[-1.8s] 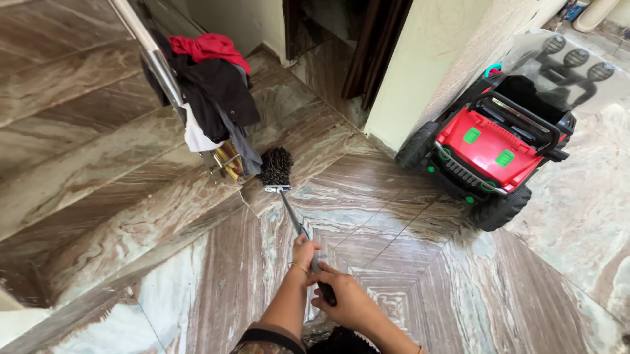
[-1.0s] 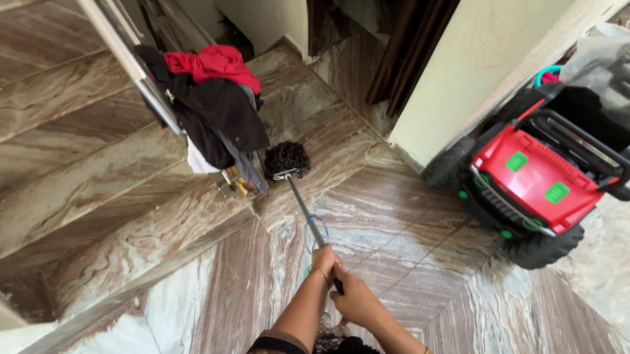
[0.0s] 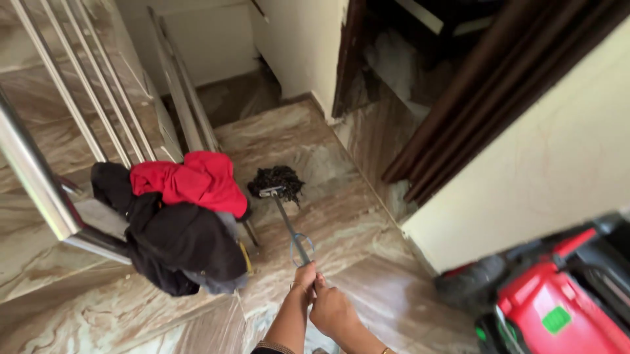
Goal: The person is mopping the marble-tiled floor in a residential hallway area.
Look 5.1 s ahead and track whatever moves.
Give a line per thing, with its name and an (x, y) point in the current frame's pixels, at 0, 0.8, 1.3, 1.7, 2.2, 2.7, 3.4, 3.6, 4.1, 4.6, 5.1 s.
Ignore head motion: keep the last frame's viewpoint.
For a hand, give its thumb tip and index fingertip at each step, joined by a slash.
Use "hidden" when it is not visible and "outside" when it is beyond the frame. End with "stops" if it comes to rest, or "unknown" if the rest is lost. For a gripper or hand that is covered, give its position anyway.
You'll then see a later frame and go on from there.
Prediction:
black string mop with grey handle: (277, 199) (261, 127) (250, 110) (260, 110) (292, 136) (331, 179) (329, 168) (320, 156) (305, 120) (294, 107) (296, 91)
left hand: (314, 260)/(317, 270) (307, 190)/(293, 182) (287, 171)/(276, 160) (310, 173)/(296, 162) (357, 202)/(360, 188) (398, 237)/(391, 229) (364, 246)/(356, 240) (354, 225)/(350, 221) (321, 171)/(321, 167) (308, 149)/(310, 145) (301, 139)/(305, 145)
right hand: (319, 299)/(322, 276) (298, 179)/(301, 177) (281, 153)/(283, 153) (312, 171)/(314, 160) (369, 202)/(360, 190) (412, 241)/(400, 223) (355, 259)/(363, 259) (348, 223)/(351, 227) (315, 171)/(320, 175) (308, 145)/(314, 145) (304, 127)/(309, 126)

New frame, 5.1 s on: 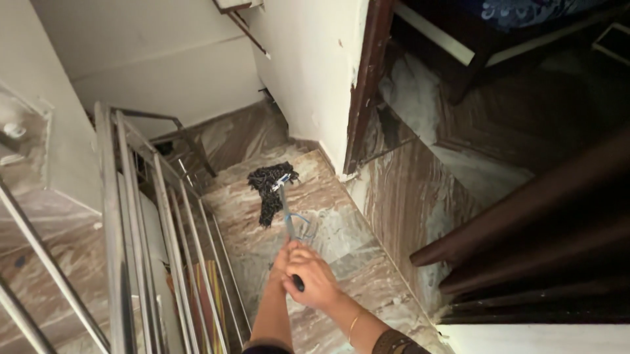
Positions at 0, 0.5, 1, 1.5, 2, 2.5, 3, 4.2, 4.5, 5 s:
black string mop with grey handle: (282, 189) (313, 200) (412, 325) outside (432, 325) (375, 205) (341, 139) (343, 226) (344, 298) outside
left hand: (292, 237)/(298, 247) (350, 258)/(346, 252) outside outside outside (416, 298)/(410, 291) (371, 210)/(371, 207) (402, 262)/(398, 250) (439, 307)/(428, 288) outside
right hand: (285, 277)/(293, 277) (334, 267)/(343, 271) outside outside outside (431, 324)/(433, 325) (373, 196)/(376, 197) (412, 274)/(416, 278) (463, 330)/(471, 341) outside

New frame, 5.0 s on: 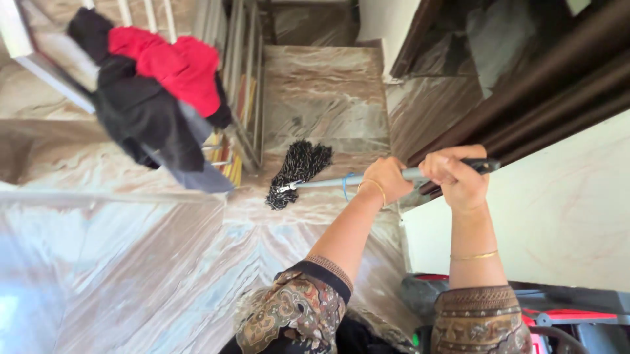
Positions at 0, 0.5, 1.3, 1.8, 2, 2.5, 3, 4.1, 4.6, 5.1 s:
black string mop with grey handle: (305, 185) (213, 282) outside outside (372, 332) (506, 327) outside outside outside (287, 340)
left hand: (407, 182)/(407, 178) (338, 250)/(333, 241) outside (386, 325)/(365, 314) (490, 338)/(463, 330) (576, 340)/(561, 336) outside outside outside (386, 320)/(374, 316)
right hand: (448, 161)/(447, 179) (366, 245)/(381, 254) outside outside outside outside outside outside outside outside

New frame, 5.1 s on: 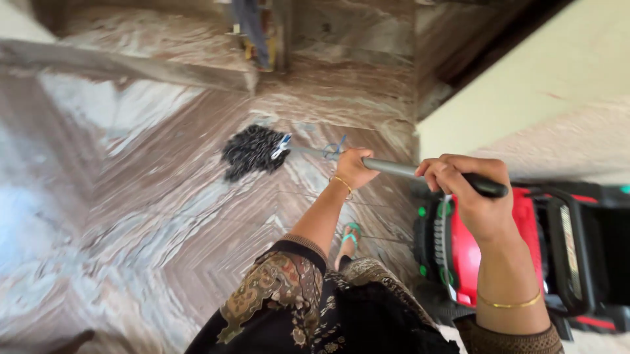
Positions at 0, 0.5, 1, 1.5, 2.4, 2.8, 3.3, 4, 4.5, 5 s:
black string mop with grey handle: (295, 148) (427, 144) (410, 192) (302, 220) (263, 218) (176, 213) (184, 231) (116, 275) (57, 294) (175, 269)
left hand: (378, 167)/(368, 164) (478, 190)/(468, 185) (497, 213)/(484, 213) (389, 196)/(379, 193) (278, 191)/(269, 190) (230, 212)/(223, 203) (274, 204)/(267, 201) (221, 236)/(219, 230) (172, 274)/(166, 254) (282, 230)/(268, 231)
right hand: (440, 165)/(435, 185) (565, 173)/(553, 180) outside (520, 135)/(518, 146) (281, 171)/(282, 178) (239, 247)/(250, 246) (300, 190)/(298, 191) (234, 257)/(242, 254) (173, 288)/(181, 283) (296, 221)/(302, 232)

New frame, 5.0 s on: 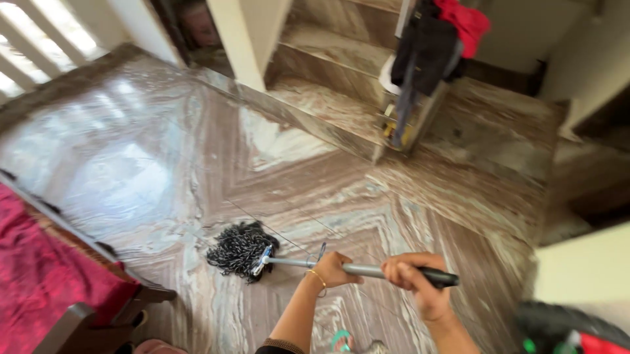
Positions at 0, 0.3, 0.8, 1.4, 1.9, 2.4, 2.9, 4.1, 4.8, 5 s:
black string mop with grey handle: (277, 261) (364, 265) (516, 342) (382, 341) (203, 266) (145, 248) (204, 252) outside (306, 307) (241, 273)
left hand: (359, 283)/(346, 278) (443, 318)/(430, 306) outside outside (280, 308)/(279, 299) (218, 289)/(212, 270) (256, 283)/(259, 252) outside outside/(397, 350) (317, 299)/(314, 293)
right hand: (403, 266)/(402, 280) (548, 353)/outside outside outside (301, 331)/(292, 340) (198, 307)/(201, 312) (233, 312)/(240, 321) outside outside (372, 317)/(364, 323)

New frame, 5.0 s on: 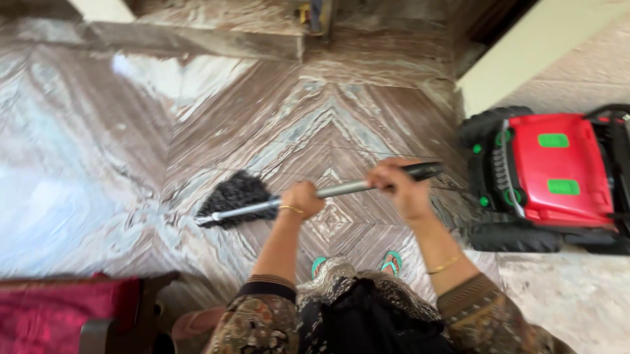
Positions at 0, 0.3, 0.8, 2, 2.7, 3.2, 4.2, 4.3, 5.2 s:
black string mop with grey handle: (239, 210) (154, 235) (162, 257) (208, 289) (224, 299) (330, 312) outside outside outside
left hand: (319, 199)/(314, 197) (230, 227)/(228, 222) (250, 216)/(243, 217) (263, 245)/(260, 245) (273, 239)/(268, 236) (344, 215)/(341, 211) (346, 297)/(342, 296) (344, 315)/(341, 312) outside
right hand: (383, 169)/(378, 178) (251, 228)/(254, 237) (240, 209)/(259, 220) (309, 247)/(330, 248) (297, 209)/(327, 219) (404, 125)/(433, 144) (420, 268)/(442, 264) (417, 299)/(435, 299) outside

